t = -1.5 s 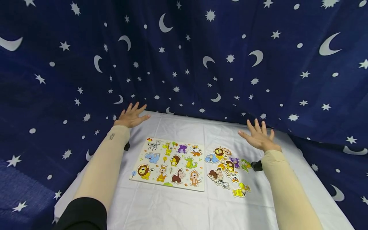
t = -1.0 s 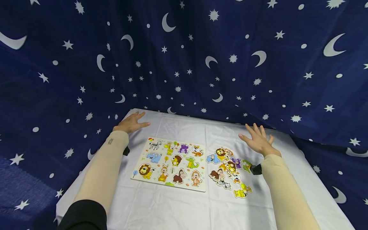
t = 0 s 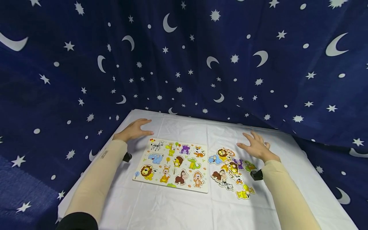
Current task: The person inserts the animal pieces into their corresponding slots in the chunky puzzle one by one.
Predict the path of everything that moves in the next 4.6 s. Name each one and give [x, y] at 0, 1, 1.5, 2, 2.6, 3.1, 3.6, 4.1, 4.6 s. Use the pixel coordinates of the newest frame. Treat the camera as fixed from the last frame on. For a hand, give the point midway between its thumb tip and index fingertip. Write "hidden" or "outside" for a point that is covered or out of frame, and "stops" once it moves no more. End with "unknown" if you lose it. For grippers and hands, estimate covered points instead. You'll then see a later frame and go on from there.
left hand: [155, 126] [156, 141] [156, 146] [156, 148] [155, 150] [155, 151] stops
right hand: [245, 139] [239, 148] [233, 154] [230, 155] stops

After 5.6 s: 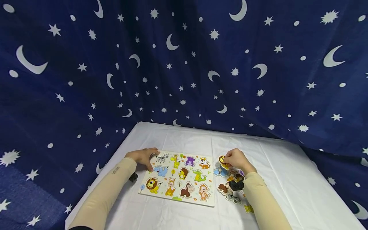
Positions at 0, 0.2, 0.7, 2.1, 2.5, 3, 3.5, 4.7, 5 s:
lion puzzle piece: [224, 161] [223, 162] [215, 163] [213, 165] [211, 166] [209, 166] [206, 166] [197, 171] [196, 171]
right hand: [230, 164] [229, 166] [221, 165] [219, 168] [216, 168] [215, 168] [212, 168] [202, 172] [200, 172]

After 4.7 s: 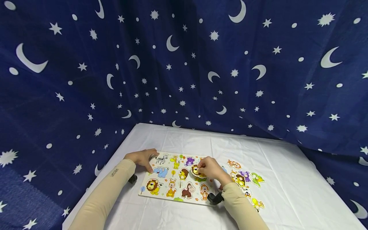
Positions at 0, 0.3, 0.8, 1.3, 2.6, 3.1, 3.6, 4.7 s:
lion puzzle piece: [197, 171] [196, 172] [191, 173] [186, 175] [178, 179] [175, 180] [173, 181] [167, 183]
right hand: [202, 173] [200, 173] [197, 175] [191, 177] [183, 181] [180, 183] [177, 184] [172, 185]

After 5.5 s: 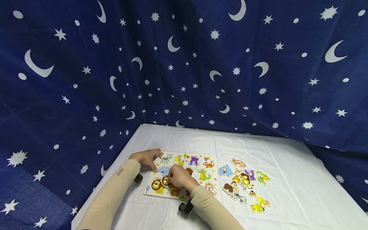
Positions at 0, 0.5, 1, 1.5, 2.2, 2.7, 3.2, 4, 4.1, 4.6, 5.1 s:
lion puzzle piece: [168, 183] [164, 183] [162, 185] [159, 185] stops
right hand: [172, 184] [168, 185] [165, 187] [163, 188] [161, 189] [161, 190] [160, 190] [165, 192] [166, 192] [173, 192] [178, 190]

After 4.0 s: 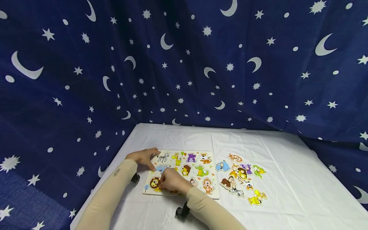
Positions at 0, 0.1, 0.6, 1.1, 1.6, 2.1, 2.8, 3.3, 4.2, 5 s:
right hand: [163, 190] [164, 190] [171, 190] [177, 188] [183, 186] [186, 184] [191, 183] [196, 180] [201, 175] [209, 171]

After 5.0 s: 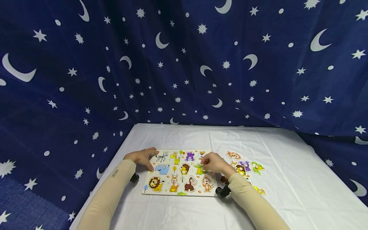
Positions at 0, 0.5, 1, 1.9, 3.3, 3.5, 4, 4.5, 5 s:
right hand: [207, 170] [210, 169] [213, 168] [222, 167] [224, 168] [224, 168] [224, 168] stops

